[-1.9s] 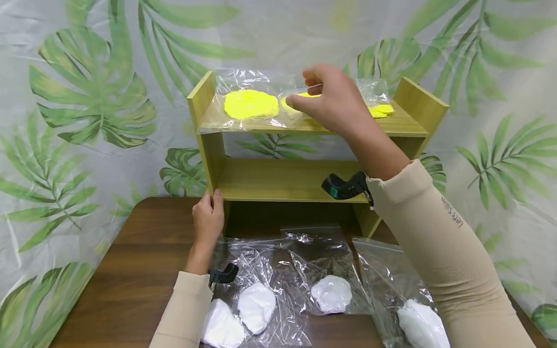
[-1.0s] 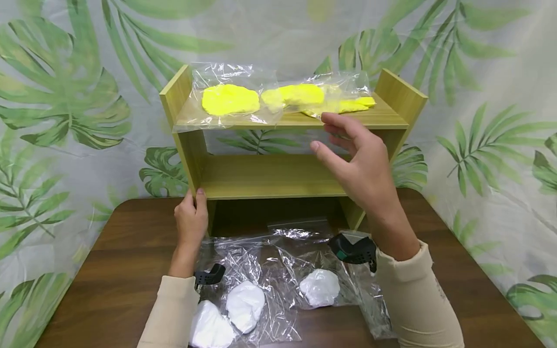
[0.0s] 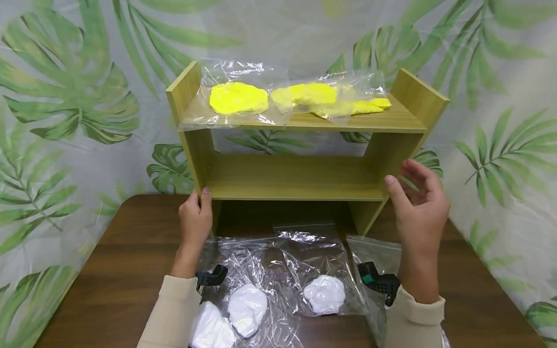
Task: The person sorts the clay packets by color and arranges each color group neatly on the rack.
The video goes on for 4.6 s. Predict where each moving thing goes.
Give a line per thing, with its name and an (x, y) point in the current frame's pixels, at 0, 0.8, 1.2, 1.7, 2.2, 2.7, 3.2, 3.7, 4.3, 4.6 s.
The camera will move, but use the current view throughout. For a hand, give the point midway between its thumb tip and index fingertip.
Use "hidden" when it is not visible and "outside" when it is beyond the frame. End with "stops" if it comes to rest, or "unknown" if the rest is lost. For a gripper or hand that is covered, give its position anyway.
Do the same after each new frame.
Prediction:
left hand: (211, 196) (213, 193) (212, 194) (212, 194) (210, 196) (209, 200) (202, 227) (195, 270) (194, 300) (200, 303)
right hand: (399, 170) (390, 178) (385, 184) stops

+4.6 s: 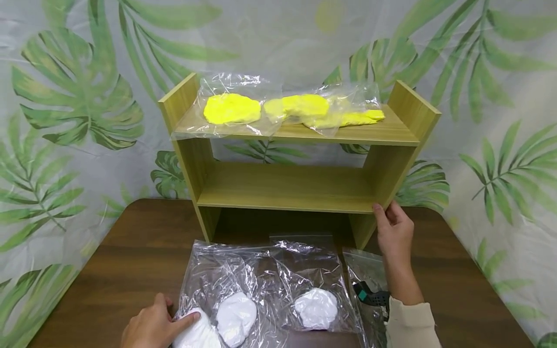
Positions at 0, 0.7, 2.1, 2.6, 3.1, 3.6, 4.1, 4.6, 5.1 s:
white clay packet in clear bag: (198, 331) (199, 330) (197, 327) (194, 304) (212, 290) (236, 282) (247, 257) (245, 236) (242, 218)
left hand: (191, 309) (197, 315) (192, 302) (182, 280) (202, 268) (227, 260) (239, 236) (236, 220) (233, 210)

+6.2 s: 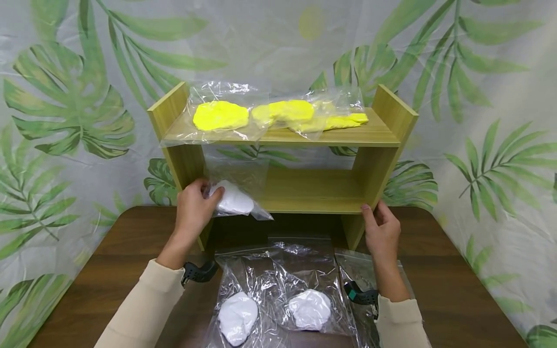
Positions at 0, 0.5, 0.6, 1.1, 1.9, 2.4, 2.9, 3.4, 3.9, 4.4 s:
left hand: (222, 189) (219, 185) (218, 184) (213, 176) (207, 196) (200, 220) (214, 255) (222, 291) (230, 299) (235, 308)

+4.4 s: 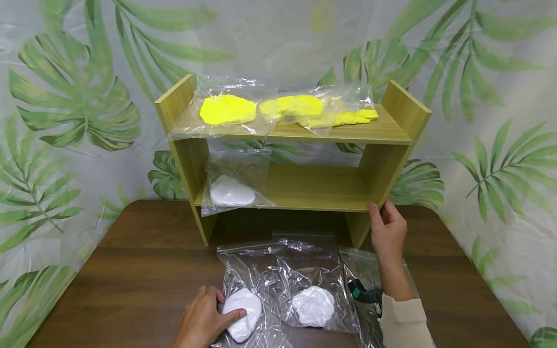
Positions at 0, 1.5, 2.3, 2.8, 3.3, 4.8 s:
white clay packet in clear bag: (242, 313) (237, 307) (232, 295) (232, 292) (244, 306) (272, 228)
left hand: (239, 304) (236, 302) (233, 286) (233, 280) (243, 288) (272, 222)

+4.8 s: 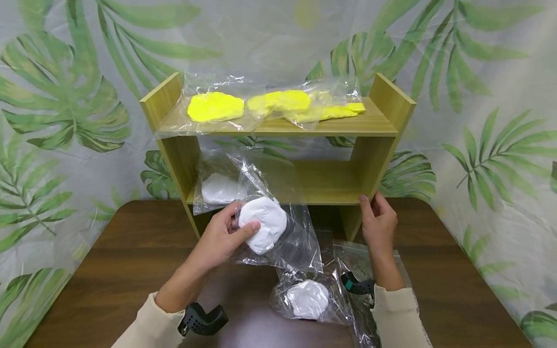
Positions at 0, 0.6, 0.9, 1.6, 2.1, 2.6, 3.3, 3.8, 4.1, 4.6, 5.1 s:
white clay packet in clear bag: (262, 224) (278, 190) (276, 176) (258, 176) (257, 177) (257, 180) stops
left hand: (262, 218) (278, 182) (276, 168) (258, 170) (254, 175) (250, 181) (246, 170) (242, 172) (239, 181) (245, 209) (260, 239)

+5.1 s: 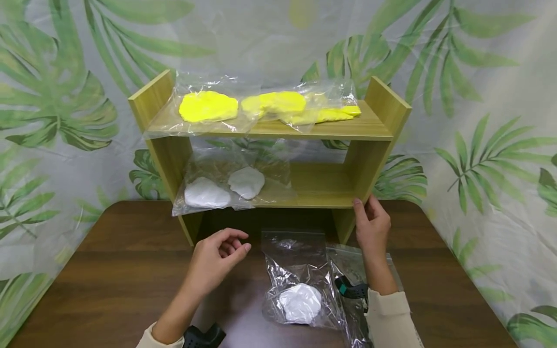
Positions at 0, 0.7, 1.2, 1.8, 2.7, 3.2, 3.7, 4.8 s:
white clay packet in clear bag: (299, 303) (299, 303) (299, 303) (291, 303) (283, 303) (283, 295) (277, 290) (280, 288)
left hand: (253, 242) (271, 273) (278, 290) (271, 290) (274, 288) (274, 286) (273, 272) (273, 265)

